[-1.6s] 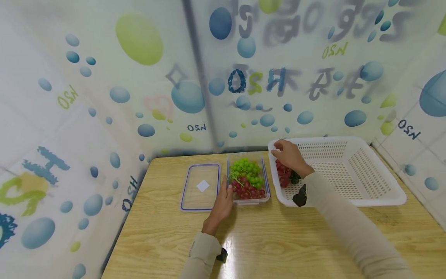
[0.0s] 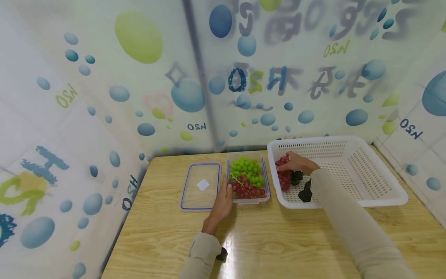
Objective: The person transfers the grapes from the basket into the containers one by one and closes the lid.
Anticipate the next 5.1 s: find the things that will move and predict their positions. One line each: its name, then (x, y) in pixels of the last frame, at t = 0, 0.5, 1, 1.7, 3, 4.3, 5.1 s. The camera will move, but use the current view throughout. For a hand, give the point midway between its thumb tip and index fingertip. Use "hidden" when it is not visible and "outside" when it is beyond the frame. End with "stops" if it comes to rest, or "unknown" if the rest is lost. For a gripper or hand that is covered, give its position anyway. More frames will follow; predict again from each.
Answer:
small bunch of black grapes: (297, 177) (297, 177) (297, 177) (297, 178) (298, 177) (296, 161) (282, 154)
right hand: (274, 163) (276, 164) (279, 162) (289, 168) (292, 168) (293, 153) (279, 146)

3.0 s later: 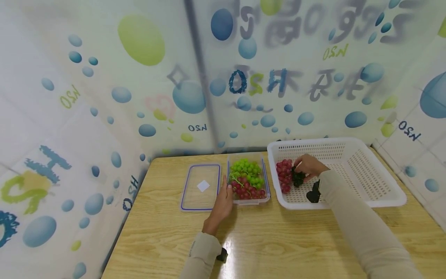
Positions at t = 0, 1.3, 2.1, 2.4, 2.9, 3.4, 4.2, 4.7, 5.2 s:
small bunch of black grapes: (298, 178) (296, 162) (282, 154) (275, 155) (265, 158) (261, 161) (258, 167) (257, 171) (255, 175)
right hand: (292, 169) (293, 154) (279, 147) (272, 147) (261, 149) (256, 153) (253, 158) (250, 162) (248, 168)

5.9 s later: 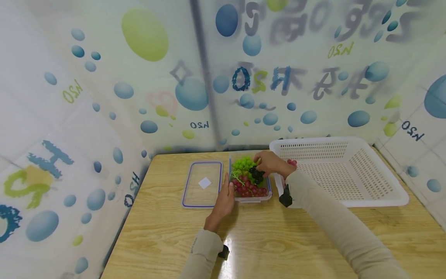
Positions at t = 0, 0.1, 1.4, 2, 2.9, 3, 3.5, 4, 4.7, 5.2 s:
bunch of red grapes: (291, 164) (291, 164) (291, 164) (291, 164) (290, 178) (290, 177) stops
right hand: (251, 166) (252, 165) (275, 152) (284, 155) (285, 164) (284, 165) stops

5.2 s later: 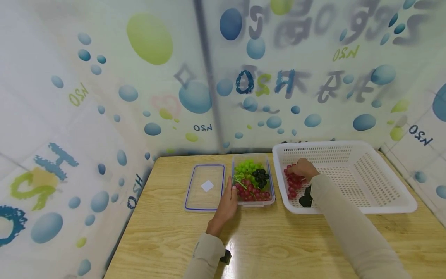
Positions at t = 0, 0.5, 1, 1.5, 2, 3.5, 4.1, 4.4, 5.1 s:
bunch of red grapes: (293, 181) (295, 181) (297, 179) (297, 173) (294, 167) (290, 145) (284, 140) (278, 142) (266, 146)
right hand: (288, 172) (290, 170) (292, 168) (293, 162) (291, 156) (289, 131) (285, 126) (279, 127) (266, 133)

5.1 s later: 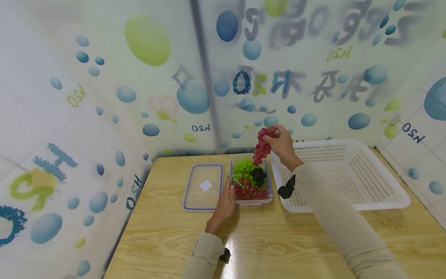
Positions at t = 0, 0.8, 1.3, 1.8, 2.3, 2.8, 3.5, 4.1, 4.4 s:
bunch of red grapes: (263, 145) (249, 153) (244, 157) (245, 162) stops
right hand: (263, 132) (250, 139) (246, 144) (248, 149) (249, 154) (252, 156) (254, 153) (257, 152) (257, 154)

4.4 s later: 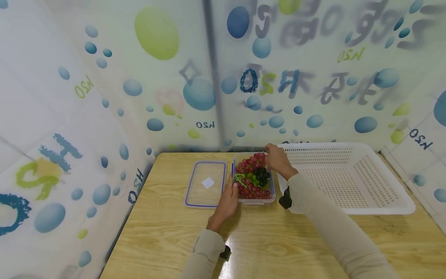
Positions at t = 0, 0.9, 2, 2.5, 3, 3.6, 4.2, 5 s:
left hand: (229, 178) (231, 181) (196, 178) (189, 179) (188, 180) (185, 185) (178, 186) (183, 176)
right hand: (262, 153) (260, 153) (227, 166) (215, 177) (213, 186) (214, 186) (213, 185) (221, 173)

